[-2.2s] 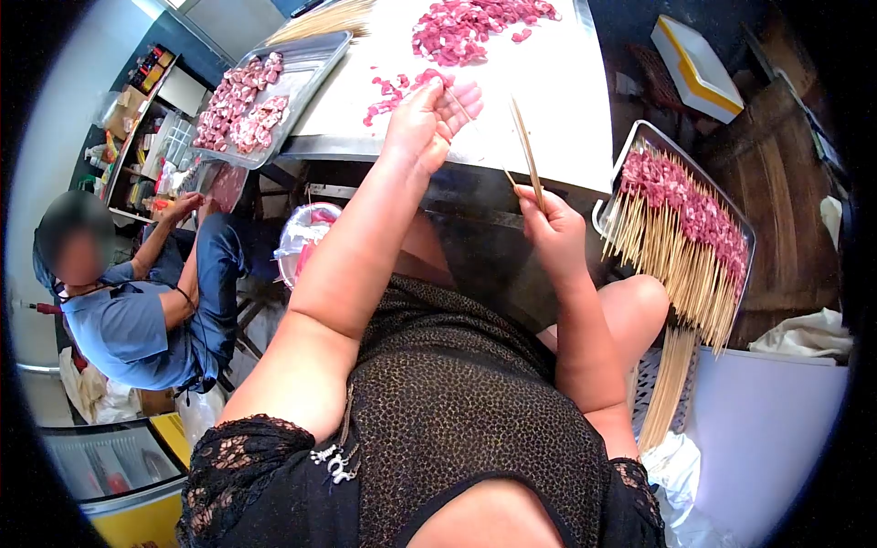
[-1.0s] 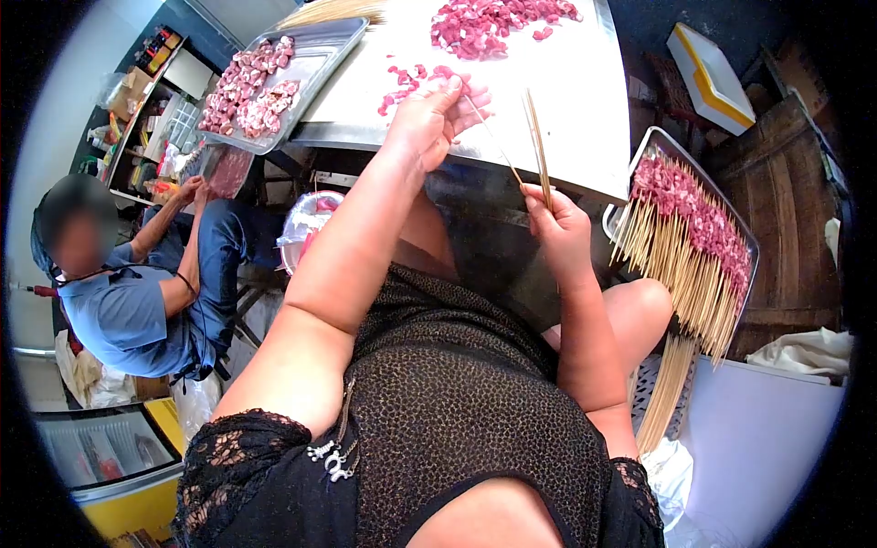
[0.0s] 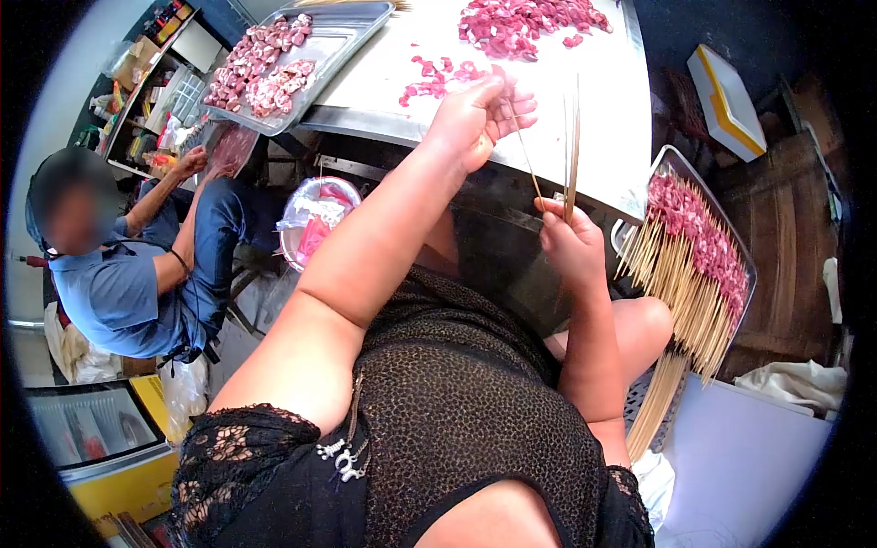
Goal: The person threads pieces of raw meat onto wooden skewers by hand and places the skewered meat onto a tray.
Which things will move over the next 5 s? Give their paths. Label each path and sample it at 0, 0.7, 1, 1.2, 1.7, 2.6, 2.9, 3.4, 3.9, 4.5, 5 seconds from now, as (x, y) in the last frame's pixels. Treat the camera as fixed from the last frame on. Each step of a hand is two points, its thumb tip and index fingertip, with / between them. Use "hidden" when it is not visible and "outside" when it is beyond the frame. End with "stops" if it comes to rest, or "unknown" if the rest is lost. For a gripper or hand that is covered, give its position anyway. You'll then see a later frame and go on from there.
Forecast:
wooden skewer: (523, 151) (517, 144) (519, 140) (521, 139) (518, 136) (558, 121) (552, 128) (524, 143) (523, 143) (520, 143) (546, 135)
bunch of wooden skewers: (573, 158) (567, 153) (584, 157) (589, 157) (589, 155) (622, 155) (613, 157) (584, 159) (583, 158) (577, 156) (608, 156)
red meat piece: (502, 82) (496, 90) (505, 96) (510, 95) (504, 94) (561, 139) (554, 141) (527, 152) (528, 155) (525, 156) (549, 149)
pale fatty meat piece: hidden hidden hidden hidden hidden hidden hidden (484, 56) (481, 52) (489, 68) (542, 116)
left hand: (496, 78)/(516, 84) (481, 69)/(501, 75) (493, 75)/(512, 86) (496, 72)/(512, 83) (493, 73)/(511, 83) (559, 126)/(566, 135) (430, 65)/(442, 64) (475, 49)/(488, 54) (467, 45)/(486, 47) (482, 65)/(499, 66) (537, 119)/(546, 121)
right hand: (547, 214)/(536, 206) (539, 207)/(534, 193) (541, 211)/(532, 198) (543, 212)/(533, 198) (541, 211)/(530, 198) (567, 199)/(559, 182) (563, 201)/(553, 186) (548, 210)/(535, 196) (547, 211)/(536, 197) (546, 210)/(538, 195) (559, 205)/(552, 190)

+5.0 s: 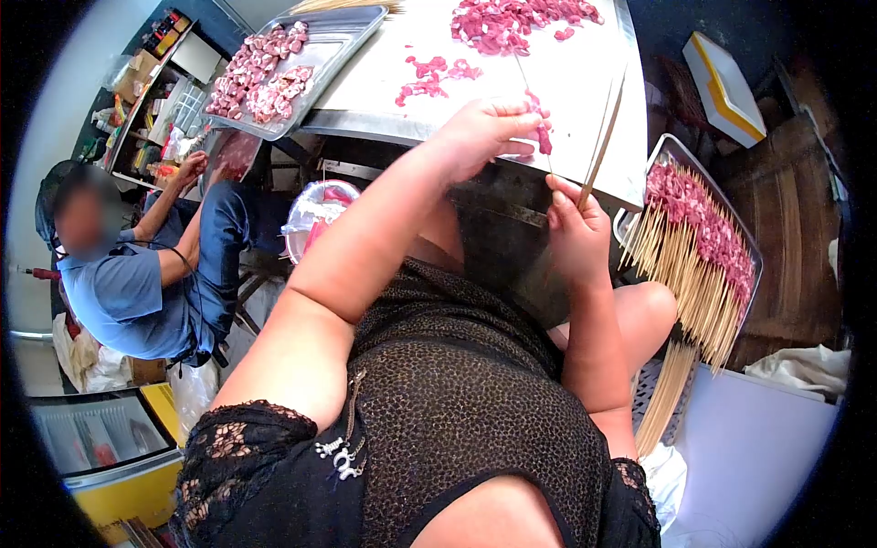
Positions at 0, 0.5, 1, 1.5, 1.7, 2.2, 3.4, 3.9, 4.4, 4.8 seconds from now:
wooden skewer: (540, 126) (537, 126) (528, 130) (516, 140) (512, 143) (515, 139) stops
bunch of wooden skewers: (603, 144) (599, 140) (587, 144) (570, 146) (568, 148) (569, 146) (576, 141) (570, 144) (566, 143) (575, 143)
red meat piece: (544, 140) (539, 135) (532, 140) (521, 150) stops
pale fatty meat piece: (534, 107) (530, 104) (518, 109) (506, 120) (500, 122) (505, 118) stops
red meat piece: hidden (435, 65) (437, 34) (463, 49) (458, 46) (467, 51) (482, 63) (470, 52) (474, 58) (490, 74)
left hand: (530, 110)/(539, 112) (434, 70)/(429, 64) (429, 27)/(441, 37) (458, 45)/(479, 52) (467, 56)/(470, 50) (466, 53)/(474, 45) (476, 57)/(504, 71) (469, 50)/(484, 54) (469, 55)/(487, 59) (486, 68)/(501, 73)
right hand: (557, 194)/(549, 180) (558, 191)/(548, 177) (555, 196)/(543, 182) (546, 202)/(535, 189) (544, 205)/(533, 192) (545, 201)/(534, 188) (550, 198)/(542, 183) (547, 202)/(538, 189) stops

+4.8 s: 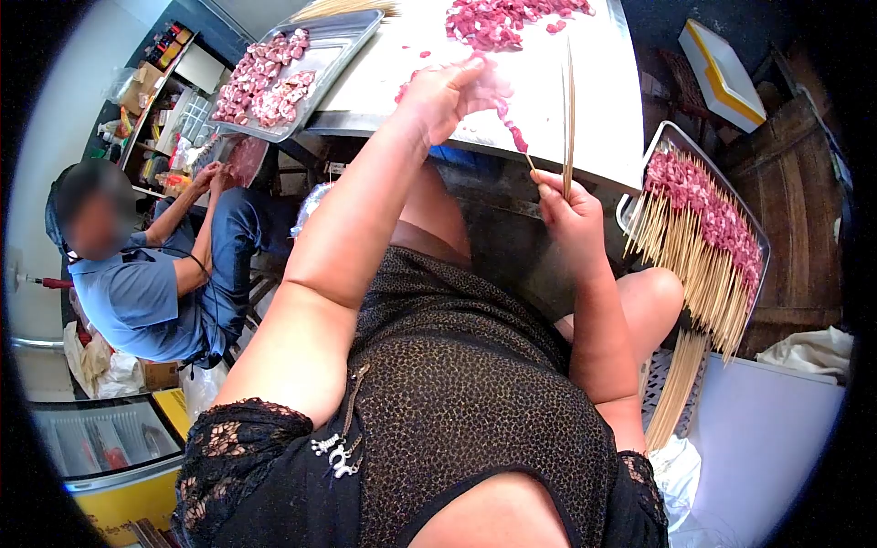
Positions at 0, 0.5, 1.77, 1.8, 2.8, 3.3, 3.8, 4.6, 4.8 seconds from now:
wooden skewer: (513, 127) (522, 124) (539, 108) (547, 103) (598, 109) stops
bunch of wooden skewers: (569, 129) (581, 131) (608, 127) (621, 109) (529, 117) (522, 103) (532, 105) (548, 101) (543, 95)
wooden skewer: hidden hidden hidden hidden (511, 126) (476, 109) (483, 112) (497, 107) (492, 101)
red meat piece: (518, 137) (524, 131) (545, 119) (553, 115) (598, 111) stops
pale fatty meat piece: (502, 110) (514, 109) (534, 94) (541, 88) (590, 92) stops
red meat piece: (484, 68) (506, 91) (528, 72) (532, 66) (581, 74) stops
pink meat piece: hidden hidden hidden hidden (405, 50) (432, 44) (433, 45) (430, 38) (437, 36)
left hand: (478, 62)/(493, 66) (501, 77)/(516, 80) (498, 28)/(521, 33) (491, 21)/(517, 26) (401, 56)/(406, 54) (426, 41)/(447, 48) (429, 43)/(449, 48) (427, 36)/(446, 39) (434, 38)/(451, 40)
right hand: (544, 189)/(533, 175) (549, 186)/(535, 173) (568, 187)/(558, 172) (573, 184)/(564, 169) (531, 180)/(520, 190) (514, 165)/(509, 156) (526, 175)/(521, 165) (539, 169)/(536, 158) (536, 168)/(533, 158)

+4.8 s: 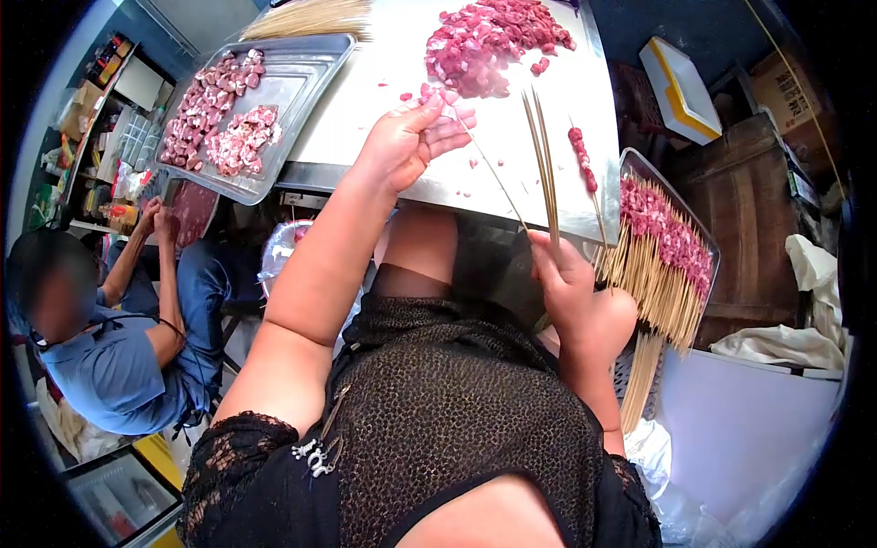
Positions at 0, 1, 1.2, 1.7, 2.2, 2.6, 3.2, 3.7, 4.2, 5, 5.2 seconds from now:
bunch of wooden skewers: (545, 173) (536, 177) (543, 165) (524, 176) (536, 180) (537, 179) (534, 177) (542, 176) (542, 174) (525, 179) (529, 180)
pink meat piece: (438, 96) (449, 119) (456, 120) (452, 122) (457, 131) (463, 134) (464, 145) (471, 147) (474, 143) (463, 137) (461, 133)
left hand: (437, 100)/(453, 101) (460, 123)/(476, 127) (468, 130)/(484, 137) (440, 104)/(453, 107) (444, 109)/(458, 114) (454, 116)/(472, 121) (460, 121)/(473, 118) (440, 107)/(463, 109) (461, 124)/(476, 124) (461, 125)/(468, 120) (458, 118)/(466, 112)
right hand: (537, 248)/(532, 235) (516, 244)/(506, 234) (519, 230)/(514, 218) (512, 244)/(506, 230) (530, 251)/(522, 237) (520, 250)/(514, 235) (512, 245)/(503, 230) (520, 243)/(511, 231) (521, 244)/(514, 229) (514, 253)/(504, 236) (519, 250)/(508, 235)

